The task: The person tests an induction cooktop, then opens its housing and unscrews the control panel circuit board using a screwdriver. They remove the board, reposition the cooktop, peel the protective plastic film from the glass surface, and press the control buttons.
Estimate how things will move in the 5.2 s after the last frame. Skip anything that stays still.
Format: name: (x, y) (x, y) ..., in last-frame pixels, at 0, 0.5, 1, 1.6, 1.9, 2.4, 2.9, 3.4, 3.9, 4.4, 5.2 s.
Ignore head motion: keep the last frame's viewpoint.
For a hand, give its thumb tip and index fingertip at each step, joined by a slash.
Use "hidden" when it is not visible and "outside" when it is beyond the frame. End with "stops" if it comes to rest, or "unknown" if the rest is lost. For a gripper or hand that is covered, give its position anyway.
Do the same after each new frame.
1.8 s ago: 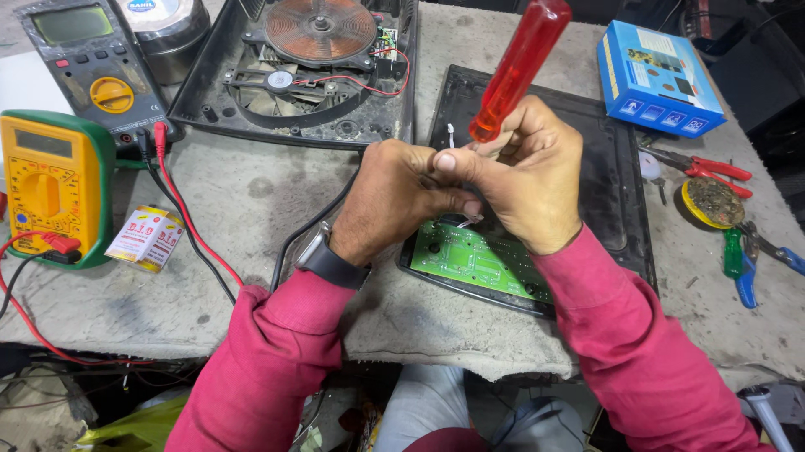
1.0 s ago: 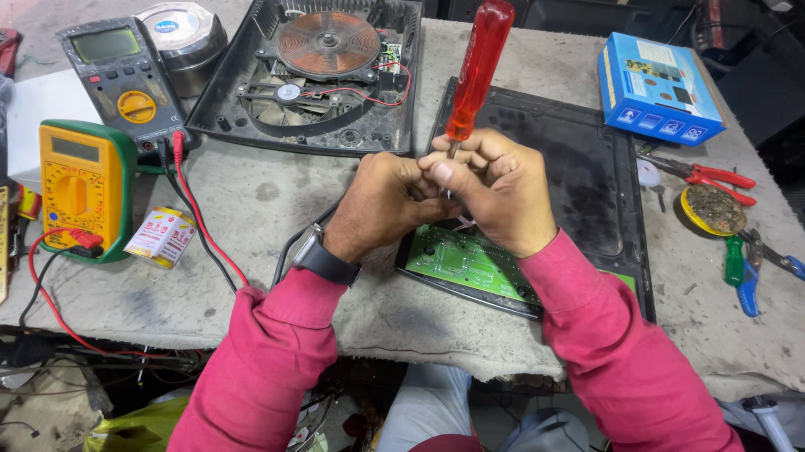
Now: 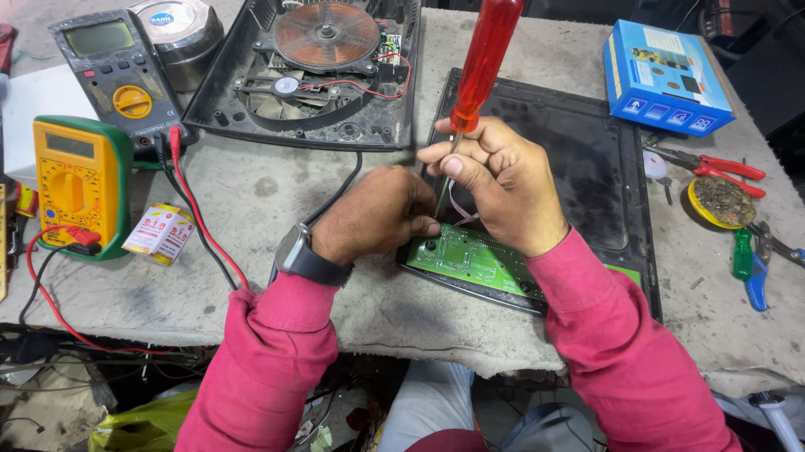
red-handled screwdriver: (465, 118) (534, 88) (456, 136) (470, 158) (464, 179) (440, 175) (449, 176) (448, 164) (437, 167) (448, 164) outside
left hand: (437, 232)/(434, 215) (429, 216)/(427, 212) (358, 171)/(354, 175) (433, 231)/(431, 230) (436, 236)/(434, 232) (430, 236)/(433, 235) (446, 243)/(414, 239) (436, 240)/(422, 235) (434, 244)/(417, 238) (433, 247)/(417, 236) (388, 192)/(400, 215)
right hand: (446, 161)/(440, 130) (489, 136)/(494, 117) (434, 190)/(434, 172) (430, 220)/(439, 192) (596, 75)/(544, 67) (522, 48)/(469, 127) (559, 62)/(454, 103) (417, 208)/(426, 171) (419, 228)/(421, 190) (425, 226)/(434, 209) (738, 240)/(782, 223)

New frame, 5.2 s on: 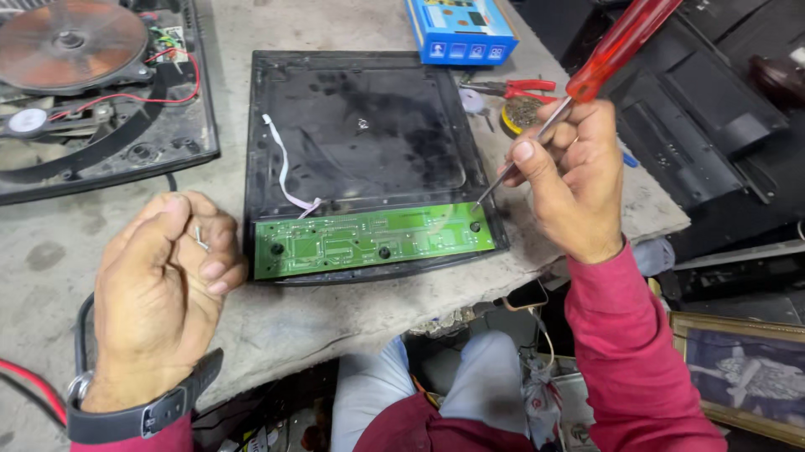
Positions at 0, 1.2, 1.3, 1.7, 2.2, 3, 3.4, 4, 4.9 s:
red-handled screwdriver: (582, 88) (577, 163) (573, 152) (591, 128) (576, 165) (580, 170) (728, 126) (512, 133) (442, 126)
left hand: (180, 202)/(209, 221) (514, 234)/(503, 227) (513, 231)/(500, 229) (511, 235)/(500, 233) (526, 235)/(504, 223) (519, 250)/(502, 223) (504, 241)/(497, 228) (397, 135)/(396, 161) (440, 208)/(429, 208)
right hand: (522, 143)/(547, 118) (507, 204)/(532, 165) (551, 189)/(626, 99) (727, 98)/(643, 72) (525, 204)/(539, 183) (530, 203)/(535, 177) (639, 151)/(654, 141) (467, 176)/(473, 158) (514, 112)/(531, 62)

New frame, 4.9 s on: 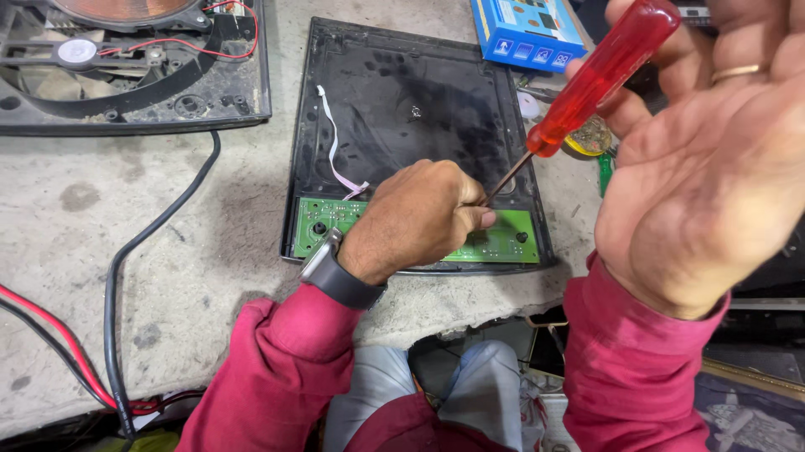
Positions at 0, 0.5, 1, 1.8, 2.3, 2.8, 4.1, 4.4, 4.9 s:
red-handled screwdriver: (548, 136) (552, 163) (548, 134) (503, 132) (537, 145) (530, 151) (617, 166) (616, 167) (587, 165)
left hand: (495, 217)/(481, 214) (513, 213)/(479, 220) (506, 201)/(471, 200) (486, 212)/(460, 203) (495, 225)/(467, 221) (483, 225)/(459, 210) (435, 152)/(430, 172) (460, 168)/(445, 196) (521, 241)/(497, 243)
right hand: (650, 134)/(673, 81) (788, 76)/(691, 112) (694, 9)/(567, 39) (472, 185)/(487, 165) (497, 178)/(516, 157) (475, 202)/(493, 165) (558, 201)/(566, 182) (556, 201)/(566, 184) (569, 178)/(605, 127)

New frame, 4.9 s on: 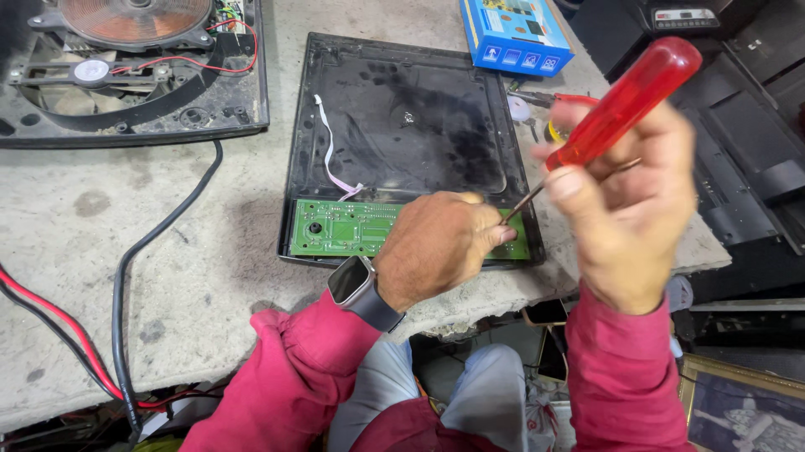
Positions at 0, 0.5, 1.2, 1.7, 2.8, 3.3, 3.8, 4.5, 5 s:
red-handled screwdriver: (566, 157) (604, 152) (572, 166) (556, 155) (574, 160) (558, 162) (574, 154) (760, 152) (555, 176)
left hand: (511, 236)/(488, 239) (518, 232)/(516, 225) (518, 228)/(487, 224) (517, 225)/(484, 220) (510, 227)/(494, 222) (508, 237)/(486, 232) (513, 237)/(496, 225) (491, 245)/(473, 239) (229, 94)/(252, 132)
right hand: (549, 170)/(582, 120) (713, 35)/outside (609, 121)/(588, 102) (592, 109)/(570, 98) (518, 191)/(544, 181) (527, 201)/(524, 183) (535, 195)/(542, 163) (653, 176)/(666, 149) (555, 194)/(571, 174)

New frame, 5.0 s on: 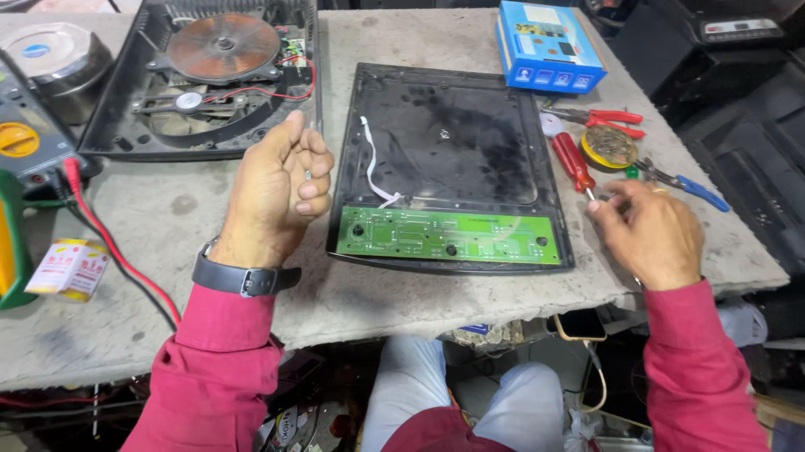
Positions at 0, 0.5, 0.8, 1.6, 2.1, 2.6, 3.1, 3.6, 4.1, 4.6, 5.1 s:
red-handled screwdriver: (587, 188) (569, 197) stops
green control panel circuit board: (448, 236) (442, 236) (442, 231) (667, 28) (333, 17) (108, 147) (23, 146) (39, 165) stops
bunch of small silver screws: (308, 175) hidden hidden hidden hidden hidden hidden hidden hidden hidden (120, 236)
left hand: (295, 118)/(311, 149) (297, 146)/(299, 180) (309, 146)/(302, 182) (296, 142)/(294, 182) (409, 213)/(386, 228) (391, 235)/(376, 193) (379, 221)/(363, 205) (352, 193)/(342, 210) (183, 214)/(167, 208) (172, 242)/(157, 220) (382, 245)/(360, 203)
right hand: (589, 207)/(607, 188) (504, 256)/(485, 203) (504, 265)/(485, 199) (721, 64)/(652, 39) (372, 47)/(353, 8) (162, 183)/(137, 139) (133, 197)/(88, 148) (271, 181)/(226, 123) (511, 207)/(507, 154) (552, 216)/(556, 166) (542, 244)/(546, 222)

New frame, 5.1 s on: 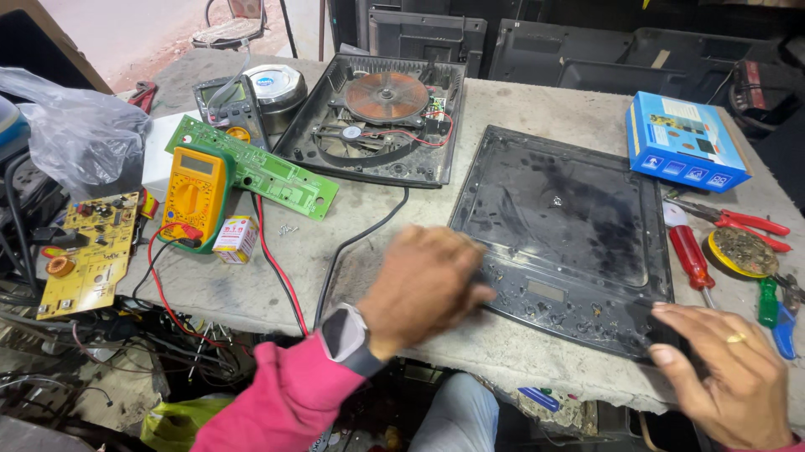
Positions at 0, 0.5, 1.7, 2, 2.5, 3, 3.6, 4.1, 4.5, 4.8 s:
black induction cooktop top panel: (555, 229) (555, 229) (557, 266) (599, 219) (630, 198) (603, 269) (562, 243) (549, 250) (548, 255) (548, 259)
left hand: (488, 293)/(475, 251) (501, 350)/(510, 322) (566, 399)/(582, 370) (623, 310)/(623, 296) (556, 268)/(544, 257) (531, 392)/(537, 357) (434, 285)/(431, 261) (424, 291)/(426, 253) (440, 246)/(447, 233) (438, 251)/(443, 242)
right hand: (651, 341)/(660, 318) (632, 377)/(651, 350) (693, 406)/(680, 375) (751, 377)/(732, 350) (652, 314)/(626, 312) (738, 289)/(716, 280) (649, 265)/(636, 261) (638, 271)/(658, 272) (640, 278)/(671, 275) (640, 284)/(671, 280)

